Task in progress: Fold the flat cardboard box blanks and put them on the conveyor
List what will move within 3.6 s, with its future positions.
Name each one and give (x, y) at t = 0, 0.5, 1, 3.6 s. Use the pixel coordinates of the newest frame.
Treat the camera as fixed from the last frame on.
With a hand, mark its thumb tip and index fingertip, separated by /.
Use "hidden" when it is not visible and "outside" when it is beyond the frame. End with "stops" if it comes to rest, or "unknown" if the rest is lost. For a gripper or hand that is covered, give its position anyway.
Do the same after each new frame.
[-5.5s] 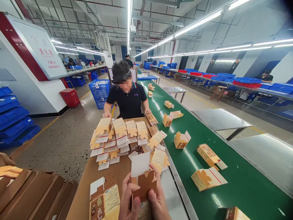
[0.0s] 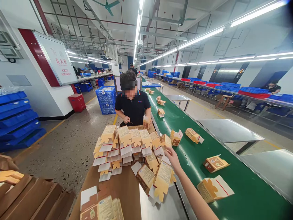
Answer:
brown and yellow cardboard box: (166, 142) (186, 160) (186, 160) hidden
brown and yellow cardboard box: (98, 207) (153, 209) (154, 212) hidden
brown and yellow cardboard box: hidden (110, 218) (110, 218) (146, 215)
right hand: (163, 150)/(164, 148) outside/(147, 180) outside/(146, 208) outside/(143, 205)

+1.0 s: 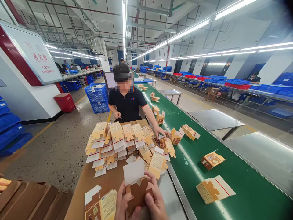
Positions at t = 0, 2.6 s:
brown and yellow cardboard box: (101, 206) (134, 194)
right hand: (145, 198)/(135, 190) (144, 203)/(133, 188)

